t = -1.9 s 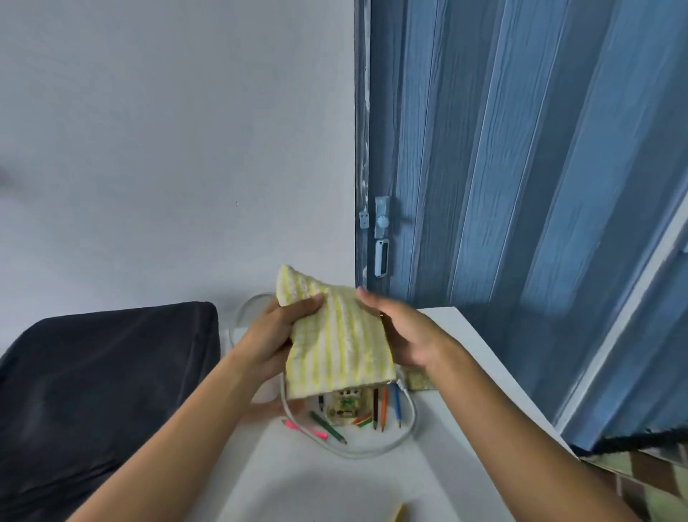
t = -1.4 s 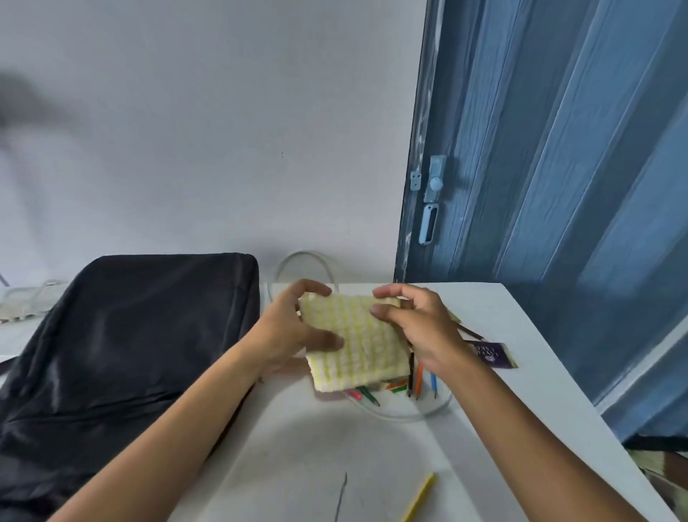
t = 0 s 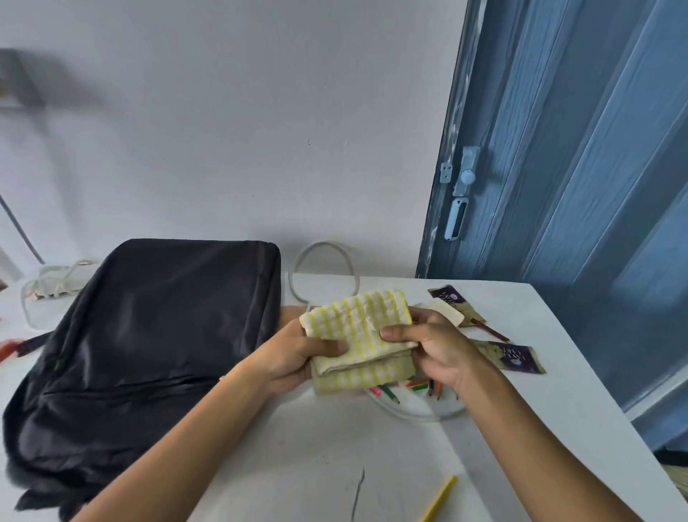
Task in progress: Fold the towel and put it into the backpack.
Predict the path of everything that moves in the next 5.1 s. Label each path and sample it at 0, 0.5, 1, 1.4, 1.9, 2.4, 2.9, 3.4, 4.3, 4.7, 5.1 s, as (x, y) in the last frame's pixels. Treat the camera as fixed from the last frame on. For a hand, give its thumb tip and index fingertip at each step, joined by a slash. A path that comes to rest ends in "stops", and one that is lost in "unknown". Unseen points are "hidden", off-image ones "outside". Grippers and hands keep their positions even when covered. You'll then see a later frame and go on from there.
yellow striped towel: (359, 340) (356, 350) (354, 374) (327, 353) (214, 351) (181, 353) (95, 409) (132, 333) hidden hidden hidden
black backpack: (156, 350) (156, 350) (156, 350) (156, 350) (156, 350) (154, 353) (156, 358) (156, 331) (168, 325) stops
left hand: (348, 352)/(361, 327) (336, 375)/(350, 334) (344, 348)/(357, 358) (334, 360)/(338, 344) (218, 349)/(226, 331) (121, 445)/(127, 439) (100, 318)/(78, 339) (59, 183)/(67, 201) (55, 157)/(67, 177) (62, 164)/(63, 182) (56, 173)/(54, 190)
right hand: (380, 340)/(372, 319) (370, 368)/(361, 337) (380, 383)/(359, 338) (341, 328)/(326, 322) (214, 375)/(224, 353) (175, 379)/(191, 331) (96, 423)/(105, 366) (137, 344)/(142, 304) (138, 279)/(159, 285) (164, 282)/(173, 292) (147, 271)/(164, 265)

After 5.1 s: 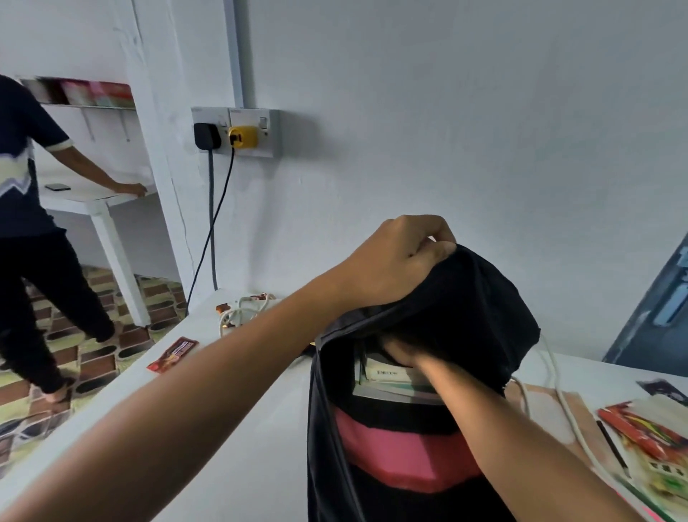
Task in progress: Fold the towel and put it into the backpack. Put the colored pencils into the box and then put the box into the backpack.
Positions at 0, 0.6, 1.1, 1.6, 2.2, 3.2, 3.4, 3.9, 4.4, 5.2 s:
black backpack: (414, 393) (410, 427) (403, 436) (535, 417) stops
red colored pencil box: (645, 428) (645, 428) (645, 428) (645, 428) (646, 429) (643, 496) (643, 490) (622, 485) (615, 485) (631, 502)
yellow pencil: outside outside outside outside outside outside outside outside outside (659, 453)
left hand: (446, 242)/(446, 258) (439, 271)/(438, 290) (458, 402)/(433, 407) (586, 451)/(585, 453) outside/(649, 406) outside/(658, 468) outside/(648, 448) outside/(628, 451) outside/(616, 454) outside/(629, 455)
right hand: (373, 323)/(373, 316) (375, 376)/(364, 368) outside/(427, 483) (671, 463)/(650, 435) outside outside outside outside outside (665, 443)/(645, 417)

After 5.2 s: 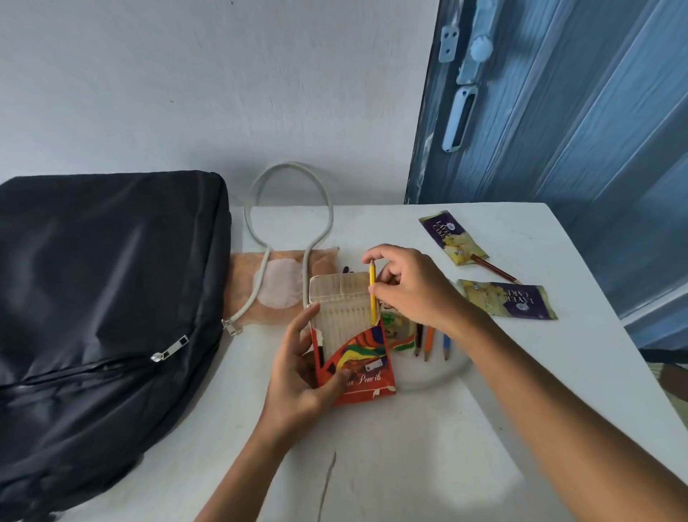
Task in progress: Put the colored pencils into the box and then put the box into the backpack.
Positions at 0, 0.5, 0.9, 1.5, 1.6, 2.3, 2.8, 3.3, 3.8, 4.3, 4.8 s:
red colored pencil box: (350, 340) (349, 334) (333, 322) (340, 323) (342, 322) (340, 325) (340, 326) (317, 319) (305, 321) (290, 314) (272, 324)
yellow pencil: (373, 293) (371, 300) (357, 284) (370, 285) (372, 284) hidden hidden (339, 283) (325, 284) (291, 292) (264, 307)
reddish-brown pencil: (493, 269) (493, 269) (493, 269) (474, 248) (441, 244) (347, 295) (358, 303) (334, 296) (322, 294) (325, 292) (310, 295)
purple pencil: (354, 279) (354, 279) (354, 279) (354, 279) (354, 279) (354, 279) (354, 279) (354, 279) (352, 289) (338, 285) (330, 298)
left hand: (350, 369)/(322, 307) (347, 367)/(319, 306) (329, 359)/(299, 304) (334, 359)/(304, 302) (334, 359)/(305, 301) (337, 359)/(306, 300) (336, 360)/(306, 300) (321, 350)/(280, 300) (306, 349)/(270, 300) (297, 336)/(279, 284) (286, 340)/(267, 290)
right hand: (372, 284)/(361, 261) (369, 311)/(370, 263) (409, 281)/(403, 279) (475, 252)/(470, 242) (439, 246)/(431, 238) (351, 283)/(347, 263) (339, 295)/(354, 243) (380, 278)/(374, 274) (354, 292)/(346, 285) (353, 302)/(352, 303) (348, 306)/(346, 303)

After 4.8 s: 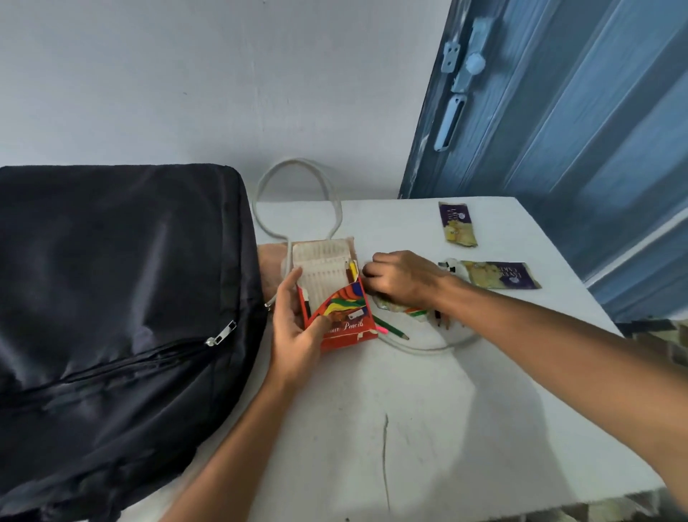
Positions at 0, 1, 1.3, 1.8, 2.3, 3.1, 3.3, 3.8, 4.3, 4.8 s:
red colored pencil box: (333, 297) (341, 289) (340, 290) (342, 287) (330, 283) (325, 285) (327, 284) (337, 289) stops
yellow pencil: (355, 271) hidden hidden hidden (350, 255) (343, 256) (347, 255) hidden hidden hidden
purple pencil: (365, 278) (358, 250) (358, 258) (357, 264) (344, 262) (338, 262) (343, 262) hidden hidden hidden
green pencil: (390, 327) (390, 327) (390, 327) (390, 327) (390, 327) (396, 278) (369, 243) (346, 262) (339, 275) (341, 275)
left hand: (329, 319)/(305, 273) (338, 313)/(311, 264) (336, 312)/(311, 264) (337, 313)/(313, 264) (330, 308)/(296, 262) (325, 308)/(292, 268) (327, 308)/(298, 266) (334, 315)/(306, 265) (322, 314)/(298, 265) (331, 310)/(304, 263)
right hand: (371, 288)/(370, 286) (354, 243)/(355, 233) (352, 248)/(348, 232) (367, 256)/(346, 235) (376, 258)/(367, 259) (411, 264)/(408, 267) (393, 226)/(392, 228) (348, 232)/(342, 224) (343, 261)/(334, 262) (358, 264)/(334, 250)

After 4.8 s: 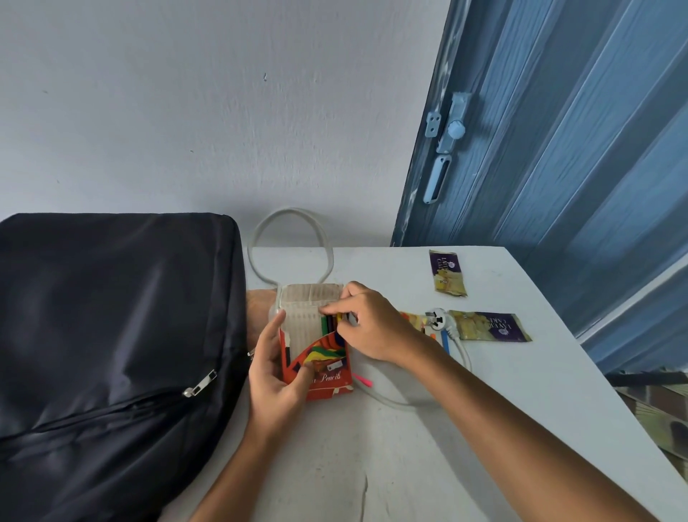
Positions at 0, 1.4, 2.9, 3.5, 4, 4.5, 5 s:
red colored pencil box: (315, 342) (305, 337) (311, 340) (313, 343) (315, 341) (305, 334) (304, 333)
green pencil: (325, 325) (311, 318) (318, 321) (322, 321) (325, 322) (312, 314) (311, 315)
dark blue pencil: hidden (359, 343) (335, 281) (319, 314) (320, 323) (306, 316) (305, 317)
pink pencil: (363, 381) (363, 381) (363, 381) (363, 381) (363, 381) (359, 373) (354, 365)
left hand: (311, 362)/(285, 313) (305, 356)/(275, 314) (308, 360)/(278, 313) (306, 365)/(279, 311) (308, 364)/(283, 311) (304, 350)/(268, 310) (302, 353)/(269, 312)
right hand: (340, 315)/(318, 301) (368, 337)/(329, 301) (338, 273)/(345, 248) (320, 304)/(313, 278) (331, 310)/(317, 295) (361, 372)/(355, 366) (371, 362)/(359, 359)

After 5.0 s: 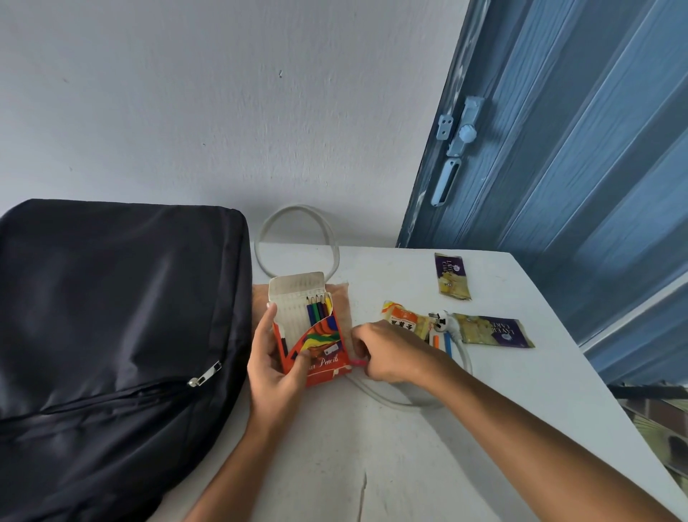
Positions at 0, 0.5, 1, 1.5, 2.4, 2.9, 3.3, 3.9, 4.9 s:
red colored pencil box: (308, 329) (308, 331) (321, 338) (324, 340) stops
yellow pencil: (329, 303) (329, 305) hidden hidden (351, 320) (352, 321) (351, 321) hidden (353, 323)
purple pencil: (320, 309) (321, 311) (338, 320) (339, 321) (341, 324) (342, 325) (341, 325) hidden (344, 327)
green pencil: (316, 311) (316, 313) (333, 321) (335, 323) (337, 325) stops
dark blue pencil: (311, 313) (310, 315) (328, 322) (329, 323) (332, 325) stops
pink pencil: (358, 363) (364, 360) (350, 301) (327, 313) (326, 326) stops
dark brown pencil: hidden hidden (427, 368) (427, 368) (427, 368) (429, 362) (405, 372) (331, 305) (324, 327)
left hand: (306, 349)/(275, 307) (306, 350)/(276, 307) (314, 358)/(292, 308) (320, 357)/(295, 310) (322, 355)/(297, 310) (322, 360)/(300, 308) (322, 360)/(298, 310) (329, 359)/(305, 310) (320, 359)/(302, 311)
right hand: (374, 361)/(362, 357) (382, 357)/(367, 346) (350, 299)/(344, 266) (321, 311)/(326, 285) (389, 308)/(385, 311) (431, 354)/(409, 354) (406, 366)/(401, 366) (334, 293)/(337, 278) (430, 337)/(414, 343)

